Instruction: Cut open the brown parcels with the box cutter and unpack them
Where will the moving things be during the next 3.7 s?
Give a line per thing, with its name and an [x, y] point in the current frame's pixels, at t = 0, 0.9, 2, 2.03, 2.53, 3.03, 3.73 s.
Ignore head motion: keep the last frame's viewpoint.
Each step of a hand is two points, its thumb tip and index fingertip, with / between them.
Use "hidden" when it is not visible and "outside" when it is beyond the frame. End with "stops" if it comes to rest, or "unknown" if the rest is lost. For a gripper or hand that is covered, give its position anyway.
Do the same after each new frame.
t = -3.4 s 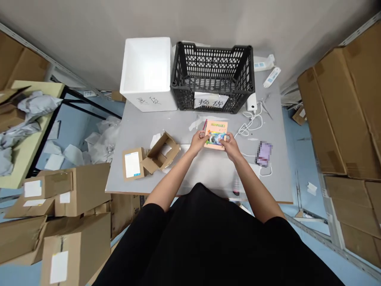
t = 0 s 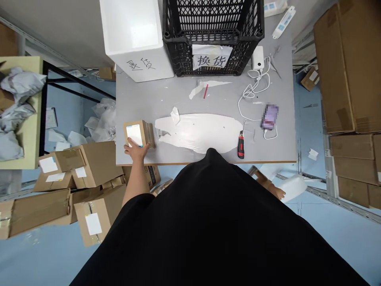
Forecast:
small brown parcel with white labels: [138, 134] [214, 141] [210, 132] [210, 132] stops
left hand: [150, 143]/[129, 139] [205, 141]/[206, 135] [199, 132]/[196, 127] [199, 132]/[196, 127] [201, 133]/[198, 133] [198, 136]/[197, 132] [196, 137]/[197, 133]

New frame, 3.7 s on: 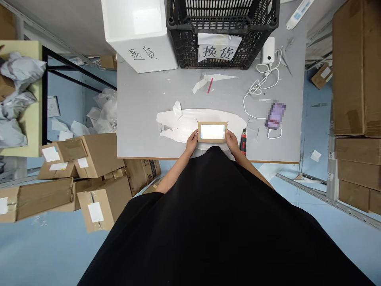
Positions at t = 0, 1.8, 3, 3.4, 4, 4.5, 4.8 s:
left hand: [197, 134]/[199, 129] [196, 135]/[198, 132] [196, 135]/[198, 136] [200, 132]/[201, 133] [207, 132]/[211, 134] [206, 135]/[206, 130] [198, 134]/[201, 132]

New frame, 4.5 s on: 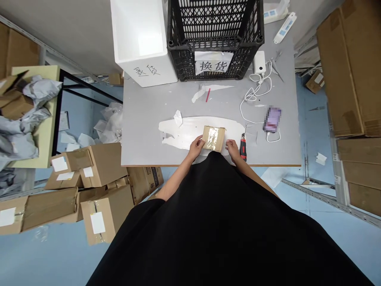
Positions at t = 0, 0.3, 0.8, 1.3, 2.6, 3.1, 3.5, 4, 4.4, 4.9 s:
red and black box cutter: [243, 147] [243, 147] [243, 147] [243, 147] [243, 147] [243, 147] [242, 142] [243, 142] [236, 138] [214, 133]
right hand: [227, 140]/[226, 141] [225, 139]/[223, 141] [226, 143]/[224, 137] [217, 144]/[220, 136] [209, 148]/[214, 136] [205, 148]/[207, 139] [244, 142]/[245, 141] [241, 147]/[245, 142] [238, 142]/[237, 136] [215, 138]/[205, 135]

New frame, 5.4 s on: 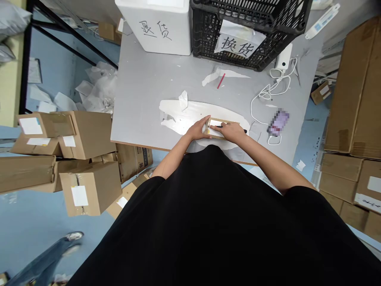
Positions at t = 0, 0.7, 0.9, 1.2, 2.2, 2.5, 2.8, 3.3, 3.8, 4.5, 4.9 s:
red and black box cutter: [226, 127] [236, 131] [239, 132] [247, 133] [255, 142] [249, 146] [251, 145] [251, 145] [252, 145] [254, 150] [252, 154]
left hand: [211, 139]/[210, 116] [211, 139]/[209, 116] [211, 139]/[209, 117] [211, 140]/[210, 117] [222, 140]/[223, 121] [229, 145]/[236, 120] [229, 145]/[236, 120] unknown
right hand: [221, 131]/[210, 126] [232, 134]/[220, 129] [235, 135]/[223, 130] [243, 137]/[231, 131] [251, 142]/[247, 131] [245, 141]/[243, 130] [246, 140]/[244, 129] [246, 140]/[243, 130] [245, 141]/[242, 130] [247, 146]/[242, 136] [245, 151]/[241, 141]

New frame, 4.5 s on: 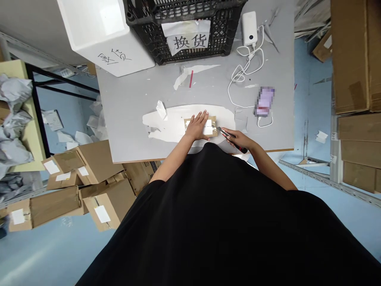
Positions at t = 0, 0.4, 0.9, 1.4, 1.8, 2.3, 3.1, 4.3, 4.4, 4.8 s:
small brown parcel with white labels: [201, 127] [201, 126] [201, 128] [194, 133] [194, 133] [195, 126] stops
red and black box cutter: [232, 140] [233, 144] [227, 135] [223, 134] [221, 140] [220, 137] [219, 138] [224, 135] stops
left hand: [209, 141]/[209, 113] [210, 141]/[209, 113] [209, 138]/[206, 128] [199, 127]/[194, 118] [192, 143]/[206, 132] [201, 138]/[195, 115] stops
right hand: [226, 138]/[220, 128] [227, 142]/[222, 133] [227, 136]/[226, 133] [222, 133]/[220, 135] [220, 137]/[220, 128] [215, 131]/[215, 122] [213, 131]/[211, 123] [218, 133]/[210, 126] stops

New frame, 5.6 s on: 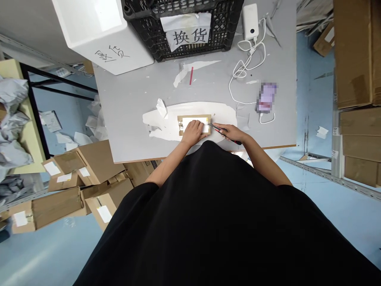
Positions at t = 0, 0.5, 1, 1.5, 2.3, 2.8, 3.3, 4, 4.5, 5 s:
small brown parcel with white labels: [194, 125] [194, 125] [194, 126] [194, 124] [194, 123] [193, 123] [209, 123] [197, 126] [201, 126] [200, 123]
left hand: [207, 136]/[204, 126] [208, 135]/[206, 127] [207, 136]/[205, 127] [207, 134]/[204, 126] [207, 133]/[206, 124] [194, 136]/[193, 113] [201, 130]/[194, 117] [177, 129]/[189, 128] [197, 135]/[193, 125] [201, 133]/[206, 126]
right hand: [220, 132]/[213, 124] [219, 131]/[212, 123] [219, 133]/[212, 125] [219, 133]/[213, 125] [229, 135]/[230, 128] [229, 134]/[230, 132] [222, 125]/[216, 122] [200, 139]/[202, 114] [204, 138]/[204, 133] [213, 116]/[211, 109]

